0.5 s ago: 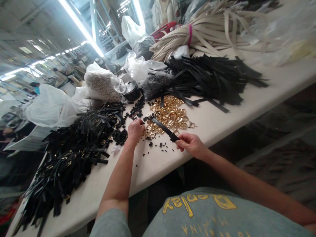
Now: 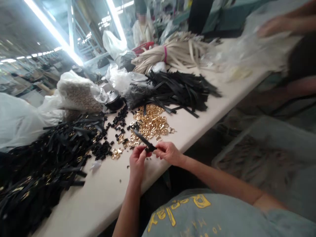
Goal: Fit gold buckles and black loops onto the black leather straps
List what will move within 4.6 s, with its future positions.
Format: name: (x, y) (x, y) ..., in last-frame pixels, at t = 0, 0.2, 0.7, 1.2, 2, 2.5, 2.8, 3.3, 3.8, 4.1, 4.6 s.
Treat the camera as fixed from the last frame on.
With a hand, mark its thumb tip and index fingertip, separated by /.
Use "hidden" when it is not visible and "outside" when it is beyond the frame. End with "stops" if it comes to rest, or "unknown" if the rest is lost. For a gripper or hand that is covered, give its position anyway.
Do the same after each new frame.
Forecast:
left hand: (145, 150)/(145, 148) (147, 151)/(145, 147) (146, 152)/(146, 148) (147, 150)/(145, 148) (148, 152)/(148, 149) (152, 153)/(151, 149) (152, 152)/(150, 150) (151, 152)/(148, 151) stops
right hand: (152, 152)/(154, 153) (153, 153)/(154, 153) (152, 154)/(156, 156) (152, 152)/(156, 155) (152, 152)/(160, 155) (155, 153)/(162, 156) (154, 153)/(160, 155) (153, 149)/(154, 146) (152, 151)/(149, 146) (152, 153)/(148, 148) (152, 153)/(150, 151)

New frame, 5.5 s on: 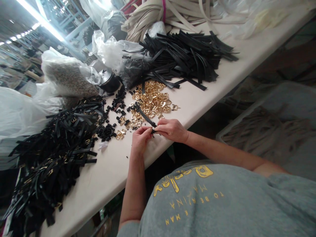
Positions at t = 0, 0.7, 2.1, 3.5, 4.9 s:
black leather strap with gold buckle: (149, 119) (151, 120) (152, 119) (149, 121) (141, 122)
small black loop: (153, 132) (152, 130) (154, 129) (154, 126) (152, 124)
right hand: (155, 132)/(155, 132) (156, 130)/(155, 130) (157, 129)/(157, 130) (159, 127)/(153, 118) (157, 126)/(155, 127)

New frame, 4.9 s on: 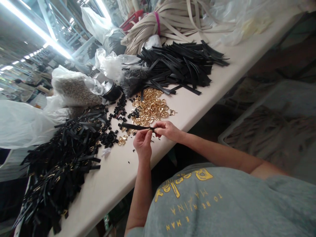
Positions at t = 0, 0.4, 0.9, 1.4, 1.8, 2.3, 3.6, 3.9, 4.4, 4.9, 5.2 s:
black leather strap with gold buckle: (140, 128) (139, 131) (142, 133) (141, 136) (141, 138) (142, 132) hidden hidden hidden hidden hidden
black leather strap: hidden hidden hidden hidden hidden hidden hidden hidden (157, 85) (154, 88) (144, 138)
left hand: (150, 131)/(149, 133) (153, 135)/(149, 128) (152, 134)/(152, 130) (149, 132)/(152, 130) (155, 131)/(153, 127) (147, 131)/(150, 132) (66, 176)/(67, 176) (76, 170)/(77, 166) (135, 133)/(135, 130) (149, 137)/(149, 132) (132, 138)/(140, 132)
right hand: (155, 132)/(153, 132) (156, 130)/(155, 133) (157, 132)/(157, 135) (158, 130)/(158, 133) (157, 130)/(157, 132) (154, 132)/(153, 131) (161, 124)/(159, 122) (158, 124)/(157, 125) (169, 95)/(171, 89) (166, 94)/(167, 100) (167, 130)/(172, 138)

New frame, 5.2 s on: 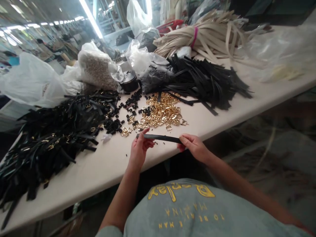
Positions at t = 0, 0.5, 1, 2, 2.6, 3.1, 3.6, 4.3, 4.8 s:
black leather strap: (162, 138) (164, 146) (165, 150) (162, 146) (166, 141) (169, 139) (168, 140) (169, 139) (164, 145)
small black loop: hidden hidden hidden hidden hidden hidden (135, 114) (147, 133) (154, 140)
left hand: (142, 133)/(149, 130) (148, 142)/(148, 136) (153, 145)/(152, 137) (154, 144)/(156, 149) (114, 226)/(144, 197) (142, 133)/(140, 135) (134, 115)/(135, 115) (146, 131)/(145, 128) (152, 140)/(150, 141)
right hand: (179, 138)/(179, 148) (169, 149)/(166, 144) (163, 151)/(162, 150) (162, 148)/(160, 147) (166, 142)/(166, 143) (169, 139)/(168, 140) (169, 140)/(168, 142) (169, 140)/(168, 141) (165, 146)/(166, 148)

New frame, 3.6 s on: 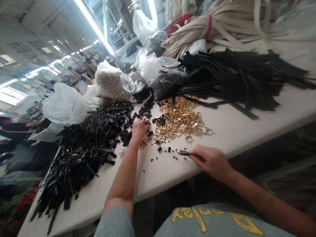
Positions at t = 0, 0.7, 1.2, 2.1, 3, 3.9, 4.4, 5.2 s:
black leather strap: (190, 154) (191, 155) (185, 165) (186, 165) (191, 170) (186, 166) (183, 167) (186, 168)
small black loop: (149, 123) (164, 148) (172, 158) (175, 161) (179, 169) stops
left hand: (148, 125)/(148, 124) (162, 147)/(161, 142) (171, 159)/(168, 158) (174, 161)/(171, 155) (180, 167)/(177, 161) (178, 167)/(177, 164) (178, 171)/(176, 166) (179, 166)/(177, 168)
right hand: (191, 154)/(190, 156) (191, 157)/(190, 158) (187, 166)/(188, 167) (189, 168)/(189, 168) (190, 171)/(186, 171) (186, 166)/(183, 168) (185, 164)/(177, 159) (184, 169)/(187, 172)

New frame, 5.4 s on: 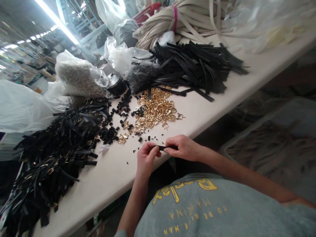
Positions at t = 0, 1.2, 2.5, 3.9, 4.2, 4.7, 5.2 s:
black leather strap: (167, 147) (182, 124) (164, 141) (163, 144) (161, 144) (162, 143) (169, 146)
gold buckle: hidden (166, 123) (163, 141) (163, 144) (162, 144) (162, 142) (164, 146)
left hand: (158, 146)/(156, 148) (165, 128)/(165, 126) (160, 143)/(153, 138) (160, 144)/(158, 142) (159, 144)/(156, 143) (160, 144)/(157, 143) (164, 148)/(164, 140)
right hand: (166, 150)/(168, 152) (181, 125)/(181, 128) (163, 142)/(164, 145) (165, 147)/(169, 152) (164, 149)/(164, 151) (163, 146)/(165, 149) (166, 148)/(167, 153)

